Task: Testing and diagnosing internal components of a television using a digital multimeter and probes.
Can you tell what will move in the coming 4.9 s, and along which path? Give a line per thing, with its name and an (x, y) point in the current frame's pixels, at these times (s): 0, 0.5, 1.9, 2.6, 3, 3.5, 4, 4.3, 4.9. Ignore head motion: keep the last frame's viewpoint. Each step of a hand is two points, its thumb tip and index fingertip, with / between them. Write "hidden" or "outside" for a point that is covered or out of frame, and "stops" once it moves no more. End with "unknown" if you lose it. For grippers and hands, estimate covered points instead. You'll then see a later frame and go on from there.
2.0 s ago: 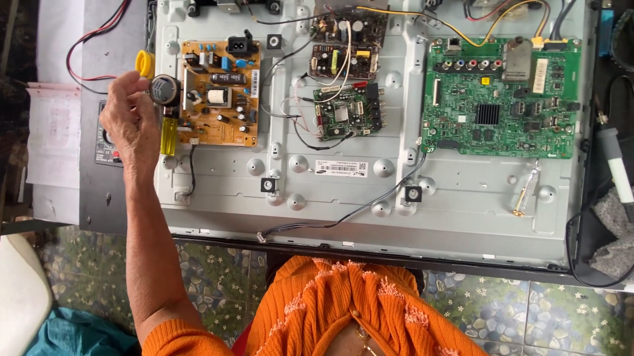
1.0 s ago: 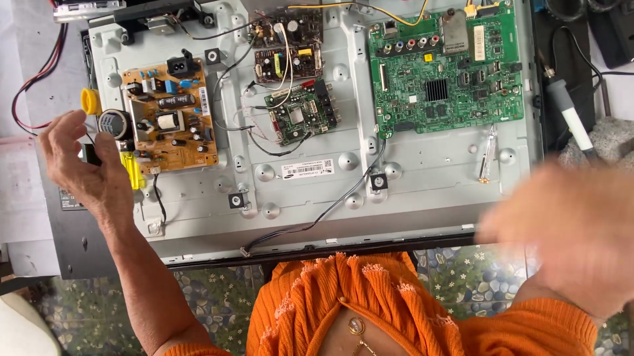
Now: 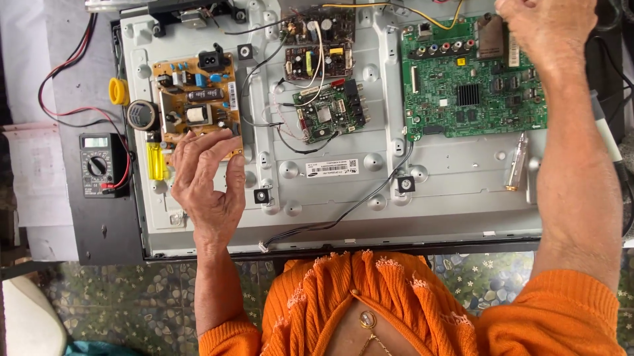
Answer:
pair of white wires: (320, 69) (320, 69) (315, 32) (320, 65) (322, 65) (323, 64) (316, 66) stops
left hand: (239, 156)/(239, 143) (245, 169)/(246, 159) (314, 50)/(307, 46) (309, 106)/(261, 106) (270, 104)/(261, 98) (273, 98)/(264, 95) (265, 108)/(278, 96) (247, 129)/(270, 98) (247, 136)/(260, 109)
right hand: (505, 4)/outside (509, 7)/(517, 10) (504, 1)/(510, 10) outside/(512, 11) outside/(513, 11) outside (358, 132)/(334, 110) (348, 106)/(338, 111) (356, 104)/(344, 107)

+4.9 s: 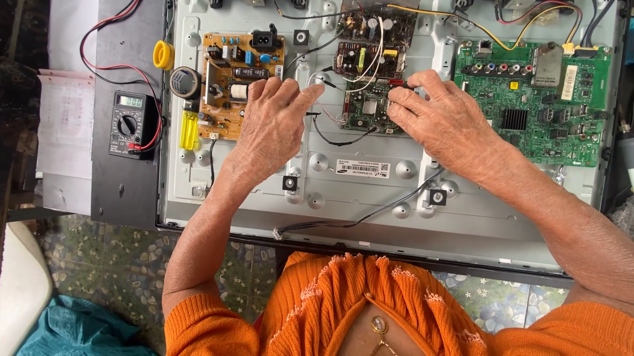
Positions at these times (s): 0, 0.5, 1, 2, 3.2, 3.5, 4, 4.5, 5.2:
left hand: (296, 119)/(317, 93) (302, 119)/(327, 98) (318, 119)/(325, 100) (311, 114)/(319, 102) (324, 120)/(328, 104) (326, 122)/(328, 106) (328, 123)/(328, 106) (332, 129)/(331, 114) outside
right hand: (412, 107)/(400, 107) (420, 109)/(393, 105) (423, 115)/(392, 102) (420, 114)/(387, 101) (423, 118)/(397, 101) (417, 118)/(399, 106) (417, 116)/(396, 104) (416, 113)/(396, 100) (437, 112)/(396, 92)

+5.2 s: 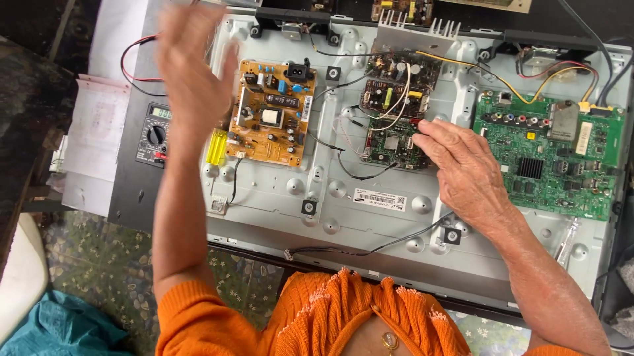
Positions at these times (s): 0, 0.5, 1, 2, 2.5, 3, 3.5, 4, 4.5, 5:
red multimeter probe: hidden outside outside (191, 38) (191, 158) (350, 237) (405, 187) (395, 180) (372, 160) (350, 153)
black multimeter probe: hidden hidden outside (205, 47) (214, 159) (359, 260) (419, 202) (405, 201) (435, 173) (425, 167)
left hand: (232, 40)/(225, 11) (190, 30)/(177, 8) (189, 35)/(183, 37) (13, 18)/(51, 29) (129, 202)/(135, 225) (287, 312)/(295, 307) (367, 255)/(360, 254) (390, 185)/(395, 153) (378, 154)/(385, 146) (361, 156)/(363, 148)
right hand: (453, 158)/(417, 136) (472, 151)/(441, 138) (457, 149)/(443, 141) (476, 136)/(461, 133) (439, 191)/(444, 169) (348, 269)/(343, 233) (389, 201)/(392, 177) (396, 199)/(380, 172) (413, 170)/(417, 157) (412, 166)/(409, 162)

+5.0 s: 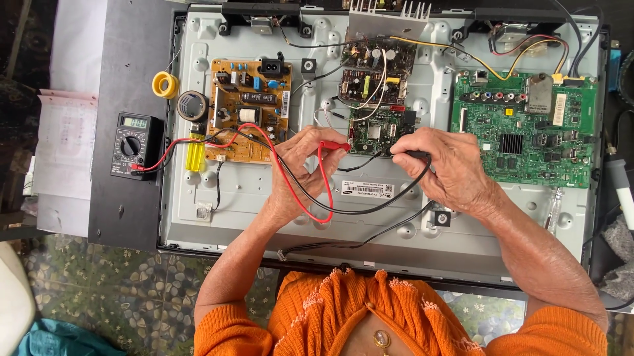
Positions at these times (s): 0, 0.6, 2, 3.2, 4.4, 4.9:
red multimeter probe: (334, 146) (336, 148) (337, 164) (341, 163) stops
black multimeter probe: (411, 153) (413, 154) (414, 157) (402, 164) (410, 161) (410, 166)
left hand: (345, 148)/(346, 140) (344, 147)/(349, 144) (343, 165)/(349, 162) (339, 169)/(348, 163) (340, 168)/(346, 167) (341, 169)/(345, 169)

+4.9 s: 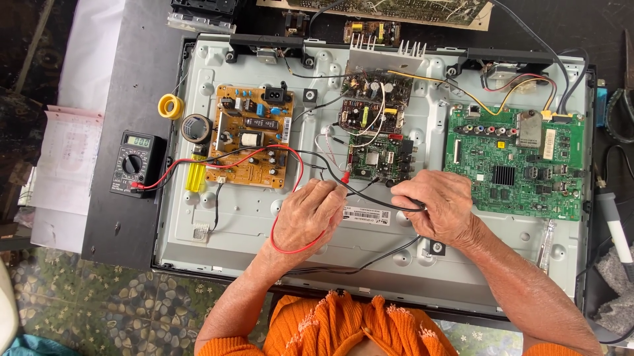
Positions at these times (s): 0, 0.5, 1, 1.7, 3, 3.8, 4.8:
red multimeter probe: (340, 189) (340, 190) (342, 189) (342, 190) (342, 192) (395, 184) (345, 86)
black multimeter probe: (406, 198) (404, 193) (381, 185) (388, 189) (378, 188) (392, 189) (426, 99)
left hand: (339, 198)/(343, 197) (336, 199)/(343, 196) (336, 198)/(345, 193) (337, 198)/(347, 193) (340, 199)/(347, 192) (387, 192)/(399, 187) (353, 82)/(356, 85)
right hand: (397, 197)/(392, 192) (397, 199)/(392, 193) (391, 209)/(386, 201) (392, 203)/(386, 197) (378, 197)/(370, 188) (406, 214)/(399, 203) (413, 98)/(406, 90)

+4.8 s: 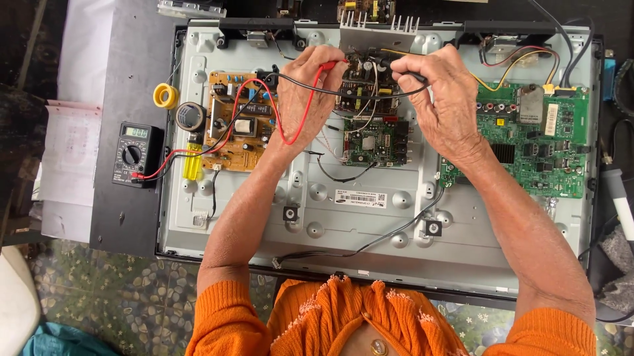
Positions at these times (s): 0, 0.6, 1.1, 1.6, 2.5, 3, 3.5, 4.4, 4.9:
red multimeter probe: (332, 65) (334, 71) (332, 74) (337, 78) (336, 80) (339, 80) (345, 77) (353, 77) (352, 81)
black multimeter probe: (414, 75) (410, 80) (398, 80) (392, 82) (396, 83) (399, 84) (393, 82) stops
left hand: (340, 60)/(343, 64) (346, 68)/(346, 68) (344, 71)/(345, 67) (346, 73)/(345, 68) (348, 74)/(346, 66) (352, 75)/(353, 68) (354, 77)/(358, 66) (360, 81)/(364, 69) (362, 82)/(365, 68)
right hand: (401, 74)/(394, 67) (400, 76)/(393, 70) (390, 80)/(385, 72) (386, 83)/(383, 73) (391, 80)/(386, 74) (396, 81)/(390, 76) stops

